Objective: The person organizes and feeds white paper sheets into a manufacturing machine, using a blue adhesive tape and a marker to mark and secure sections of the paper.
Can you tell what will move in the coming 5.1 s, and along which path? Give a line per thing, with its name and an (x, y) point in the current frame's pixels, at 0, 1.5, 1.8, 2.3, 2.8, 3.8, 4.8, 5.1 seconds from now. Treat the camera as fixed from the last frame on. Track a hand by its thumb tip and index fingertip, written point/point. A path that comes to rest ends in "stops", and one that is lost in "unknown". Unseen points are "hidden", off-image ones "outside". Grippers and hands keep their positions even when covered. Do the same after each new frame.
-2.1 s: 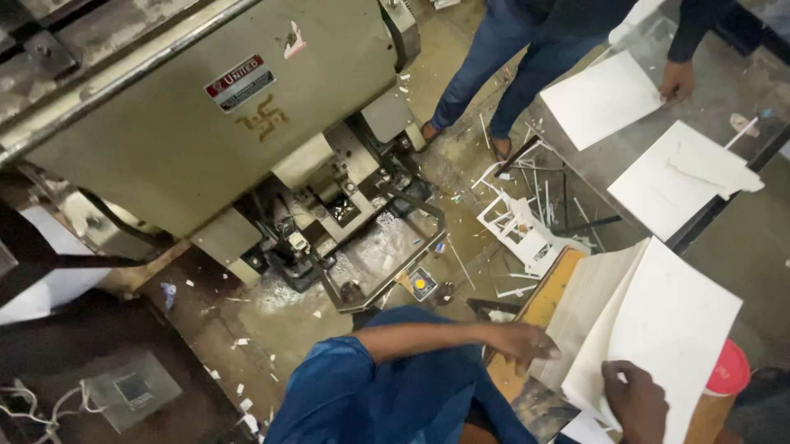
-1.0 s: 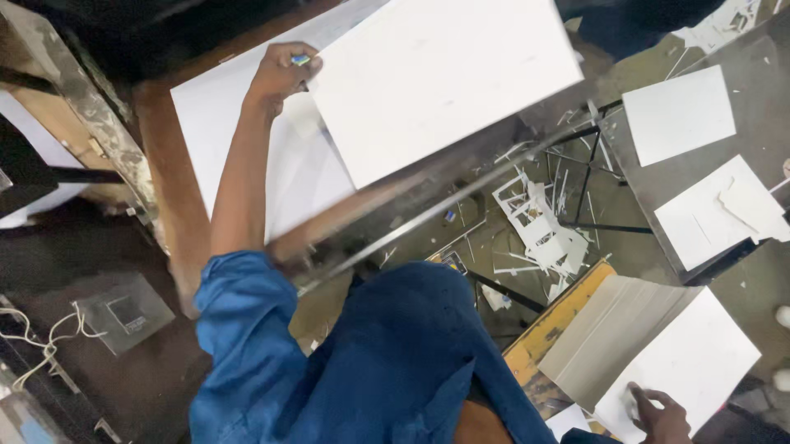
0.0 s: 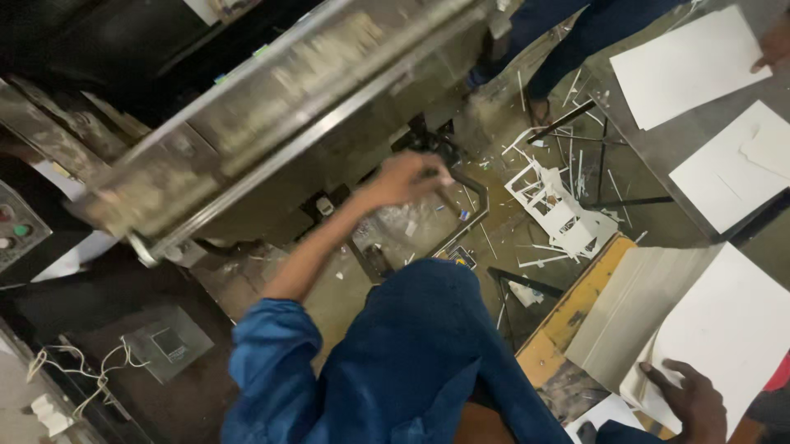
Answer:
white paper sheet: (722, 339) (560, 145) (404, 132) (353, 105) hidden hidden (690, 72) (690, 72)
white paper sheet: hidden (701, 332) (701, 332) (701, 332) (777, 351) (789, 342) (737, 297) (734, 308)
left hand: (446, 183)/(446, 178) (432, 145)/(427, 136) (314, 128)/(309, 127) (290, 128)/(284, 125) (539, 273)/(537, 272) (697, 353)/(678, 360) (652, 305)/(647, 341) (671, 306)/(648, 328)
right hand: (642, 367)/(674, 367) (589, 217)/(634, 187) (490, 202)/(518, 166) (672, 329)/(684, 334) (663, 363)/(674, 361) (687, 355)/(679, 357) (672, 336)/(667, 338) (663, 336)/(667, 342)

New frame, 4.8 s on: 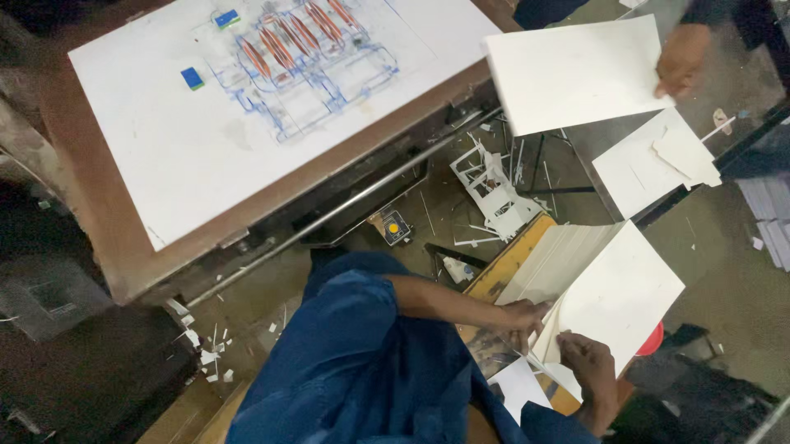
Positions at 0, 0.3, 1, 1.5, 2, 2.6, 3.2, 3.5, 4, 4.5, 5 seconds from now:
white paper sheet: (615, 306) (603, 312) (566, 276) (422, 87) (319, 28) (301, 52) hidden hidden hidden hidden (623, 90)
white paper sheet: hidden hidden (628, 351) (626, 338) (605, 333) (594, 332) (616, 335) (617, 334) (553, 284) (401, 31) (308, 75)
white paper sheet: hidden hidden hidden hidden hidden hidden hidden hidden (628, 330) (602, 325) (572, 315)
left hand: (548, 306)/(539, 339) (562, 308)/(540, 327) (512, 249)/(513, 239) (325, 59)/(348, 48) outside (186, 43)/(143, 20) (502, 307)/(512, 303) (560, 322)/(541, 345) (506, 261)/(505, 245) outside (228, 64)/(208, 59)
right hand: (560, 336)/(556, 337) (550, 336)/(553, 342) (558, 361)/(568, 363) (545, 357)/(561, 360) (545, 352)/(548, 354) (536, 348)/(539, 344) (548, 337)/(548, 334) (548, 336)/(547, 333) (570, 344)/(578, 343) (538, 345)/(554, 346) (508, 341)/(533, 347)

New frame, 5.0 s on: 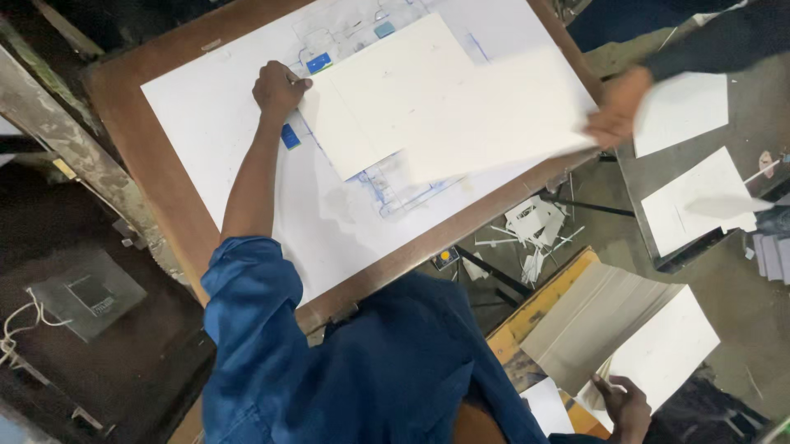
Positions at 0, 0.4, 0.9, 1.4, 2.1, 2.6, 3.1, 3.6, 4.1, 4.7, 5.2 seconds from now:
white paper sheet: (383, 94) (352, 55) hidden hidden hidden (698, 114) stops
white paper sheet: (657, 349) (676, 379) (712, 379) (679, 342) (500, 87) (378, 100) (334, 50) stops
white paper sheet: hidden hidden hidden (712, 381) (685, 354) (655, 365) (690, 359) (679, 359) (663, 342) (579, 199) (398, 117)
left hand: (311, 86)/(291, 81) (331, 89)/(323, 85) (577, 334)/(590, 324) (572, 302)/(570, 295) (355, 37)/(349, 28) (310, 94)/(296, 93) (404, 145)/(403, 139) (598, 338)/(584, 345) (589, 333)/(583, 330) (503, 169)/(512, 156) (327, 99)/(313, 94)
right hand: (588, 370)/(610, 375) (614, 384)/(614, 391) (628, 370)/(629, 370) (642, 379)/(642, 379) (607, 365)/(619, 370) (598, 381)/(606, 380) (617, 357)/(621, 372) (603, 356)/(618, 346) (660, 385)/(675, 380) (627, 371)/(636, 376) (617, 367)/(625, 378)

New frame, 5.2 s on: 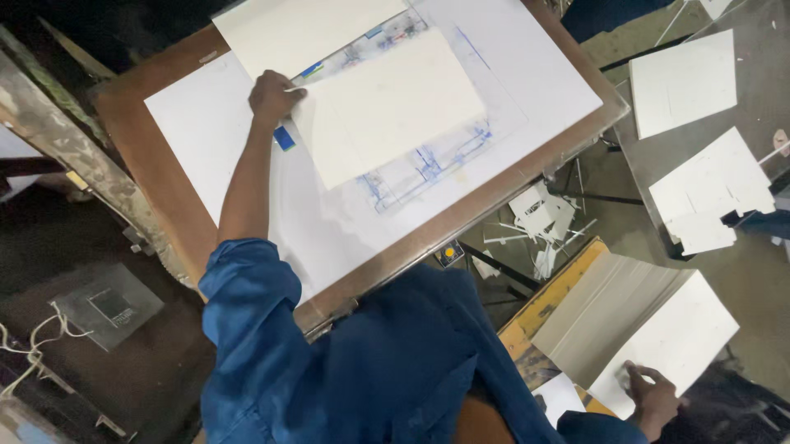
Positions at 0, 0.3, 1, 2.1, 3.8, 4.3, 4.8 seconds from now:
white paper sheet: (385, 107) (368, 83) hidden hidden (322, 103) stops
white paper sheet: (667, 342) (667, 342) (691, 344) (633, 270) (525, 216) (527, 217) (530, 210)
left hand: (309, 92)/(295, 87) (250, 79)/(235, 76) (524, 256)/(519, 255) (570, 267)/(571, 255) (391, 273)/(390, 265) (394, 269)/(390, 263) (393, 264)/(388, 256)
right hand: (624, 353)/(633, 365) (619, 349)/(630, 367) (646, 362)/(647, 365) (655, 335)/(654, 331) unknown

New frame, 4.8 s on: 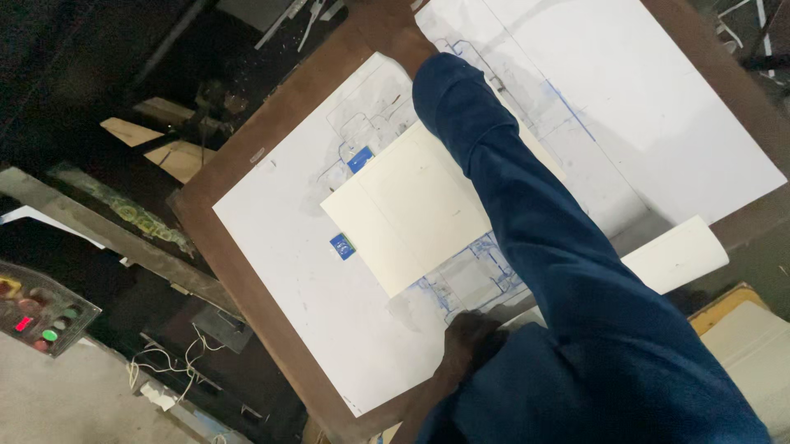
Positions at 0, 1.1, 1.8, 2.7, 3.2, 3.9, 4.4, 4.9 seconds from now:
white paper sheet: (667, 259) (654, 245) (631, 317) (498, 289) (476, 252) (495, 260) (478, 223) (478, 192)
torn white paper scrap: hidden hidden (576, 116) outside hidden hidden hidden hidden
left hand: (503, 332)/(497, 324) (485, 294)/(483, 286) (486, 276)/(480, 267) (403, 256)/(399, 245) (451, 258)/(448, 251) (436, 257)/(434, 252) (443, 248)/(445, 240) (394, 179)/(384, 173)
right hand: (352, 5)/(355, 0) (342, 41)/(340, 36) (616, 144)/(620, 127) outside outside outside outside (471, 121)/(478, 93)

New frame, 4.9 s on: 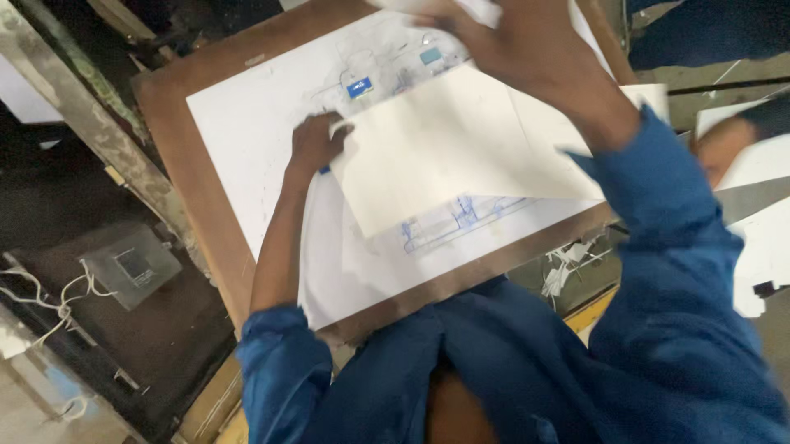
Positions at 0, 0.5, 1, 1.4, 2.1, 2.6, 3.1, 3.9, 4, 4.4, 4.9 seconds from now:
white tape roll with green core: (438, 10) (480, 189) (388, 278) (384, 307) (427, 356) (412, 341) (412, 294) hidden hidden hidden hidden
small blue piece: hidden hidden hidden (437, 302) (465, 345) (452, 336) hidden hidden hidden (459, 247) (459, 339)
left hand: (350, 132)/(341, 124) (275, 121)/(263, 120) (379, 288)/(383, 287) (382, 301)/(380, 302) (439, 343)/(420, 338) (432, 328)/(406, 308) (413, 262)/(416, 259) unknown
right hand: (442, 31)/(455, 4) (500, 231)/(516, 210) (414, 276)/(404, 244) (410, 312)/(408, 295) (462, 348)/(451, 339) (448, 344)/(433, 327) (429, 279)/(431, 273) (493, 206)/(486, 192) (490, 205)/(487, 187) (475, 246)/(487, 215) (482, 356)/(492, 349)

